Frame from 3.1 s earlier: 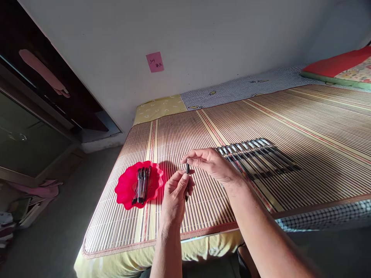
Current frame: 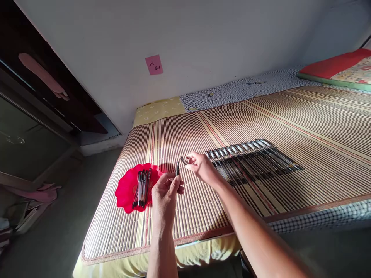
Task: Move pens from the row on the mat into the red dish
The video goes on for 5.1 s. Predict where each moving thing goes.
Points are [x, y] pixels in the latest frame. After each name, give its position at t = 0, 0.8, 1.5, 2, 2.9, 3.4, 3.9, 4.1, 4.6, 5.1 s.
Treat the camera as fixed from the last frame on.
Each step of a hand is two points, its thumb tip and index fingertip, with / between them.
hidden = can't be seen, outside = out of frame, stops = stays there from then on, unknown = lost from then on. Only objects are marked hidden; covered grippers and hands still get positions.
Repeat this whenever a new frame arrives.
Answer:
black and clear pen: [177, 176] [179, 174] [177, 178] [178, 182] [149, 190] [148, 182] [149, 182] [150, 182] [151, 187] [151, 187]
left hand: [181, 175]/[179, 178] [182, 174]/[185, 175] [179, 173]/[176, 172] [178, 176]/[176, 176] [144, 187]/[142, 190] [148, 187]/[145, 193] [147, 187]/[140, 190] [144, 188]/[139, 187] [144, 186]/[143, 185] [146, 184]/[143, 182]
right hand: [188, 164]/[187, 163] [181, 164]/[179, 161] [184, 159]/[173, 159] [182, 165]/[172, 166] [181, 165]/[176, 162] stops

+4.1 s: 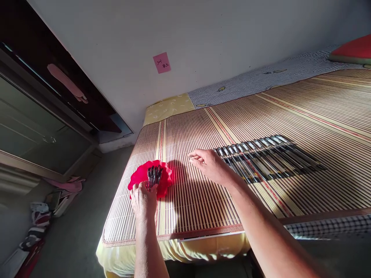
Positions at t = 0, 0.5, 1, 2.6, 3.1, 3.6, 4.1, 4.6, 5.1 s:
black and clear pen: hidden hidden hidden [220, 174] [214, 177] [207, 182] [201, 182] [189, 182] [192, 183]
left hand: [153, 182]/[149, 182] [153, 181]/[153, 180] [155, 179]/[153, 177] [203, 182]/[207, 183] [199, 181]/[203, 185] [200, 181]/[201, 180] [201, 181]/[196, 177] [196, 175]/[197, 178] [203, 178]/[202, 179]

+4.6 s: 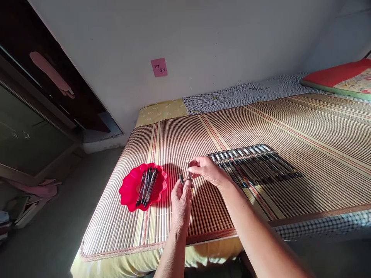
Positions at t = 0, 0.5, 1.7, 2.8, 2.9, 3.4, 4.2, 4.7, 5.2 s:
black and clear pen: [184, 186] [187, 187] [193, 188] [189, 193] [189, 194] [189, 193] [190, 193] [190, 193] [186, 187]
thin pen refill: [190, 177] [192, 175] [200, 161] hidden hidden hidden hidden hidden hidden
left hand: [191, 180]/[191, 183] [197, 183]/[196, 184] [194, 181]/[200, 182] [191, 182]/[192, 187] [191, 182]/[192, 186] [190, 182]/[192, 185] [191, 183]/[192, 185] [190, 182]/[195, 184] [190, 181]/[189, 187]
right hand: [187, 170]/[189, 168] [189, 164]/[190, 167] [205, 145]/[202, 148] [184, 172]/[186, 174] [183, 172]/[187, 173] [184, 167]/[185, 172] [184, 168]/[187, 172] [185, 170]/[186, 174] [177, 171]/[183, 174]

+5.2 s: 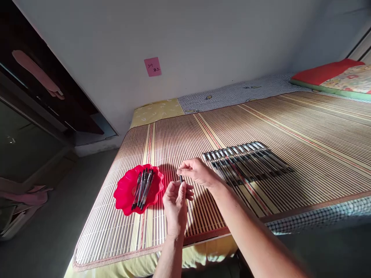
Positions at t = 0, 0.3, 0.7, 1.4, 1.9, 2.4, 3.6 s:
black and clear pen: [183, 188] [181, 189] [181, 188] [183, 186] [184, 182] [186, 183] [144, 180]
pen cap: [205, 157] [201, 158] [199, 160] [191, 155] [183, 162] [186, 167] hidden
left hand: [186, 181]/[186, 187] [183, 179]/[183, 185] [180, 179]/[183, 182] [184, 180]/[185, 183] [186, 181]/[187, 183] [188, 182]/[188, 185] [144, 183]/[144, 185]
right hand: [173, 171]/[180, 175] [183, 161]/[184, 167] [204, 162]/[200, 165] [188, 161]/[188, 159] [184, 166]/[179, 159] [182, 166]/[186, 166] [181, 165]/[186, 167]

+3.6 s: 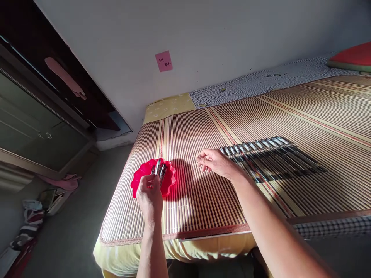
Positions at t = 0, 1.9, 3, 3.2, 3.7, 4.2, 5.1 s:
black and clear pen: hidden [223, 173] [221, 177] [215, 174] [199, 176] [204, 177] [206, 180]
left hand: [157, 175]/[157, 177] [209, 184]/[212, 190] [208, 184]/[210, 190] [206, 181]/[206, 182] [207, 178]/[208, 184] [211, 181]/[210, 188] [209, 180]/[211, 180]
right hand: [193, 159]/[198, 162] [229, 157]/[224, 159] [217, 173]/[216, 172] [211, 174]/[212, 173] [193, 168]/[197, 166] [199, 162]/[201, 163] [229, 127]/[229, 130]

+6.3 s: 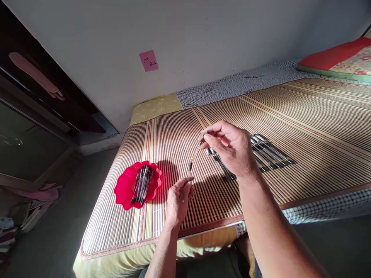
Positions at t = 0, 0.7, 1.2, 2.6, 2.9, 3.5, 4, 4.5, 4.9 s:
black and clear pen: [190, 180] [191, 178] [190, 178] [190, 179] [190, 177] [191, 179] [192, 181] [181, 175] [181, 175]
thin pen refill: [198, 148] [193, 156] hidden hidden hidden hidden hidden hidden hidden
left hand: [192, 181]/[195, 179] [193, 182]/[193, 186] [192, 183]/[193, 186] [193, 183]/[194, 187] [193, 183]/[192, 188] [195, 184]/[193, 186] [198, 187]/[193, 191] [187, 179]/[183, 185] [187, 180]/[183, 187]
right hand: [203, 135]/[203, 136] [190, 152]/[193, 153] [187, 156]/[186, 161] [185, 158]/[187, 161] [185, 154]/[187, 161] [181, 157]/[191, 163] [181, 160]/[188, 164] [204, 153]/[198, 155] [206, 152]/[200, 152]

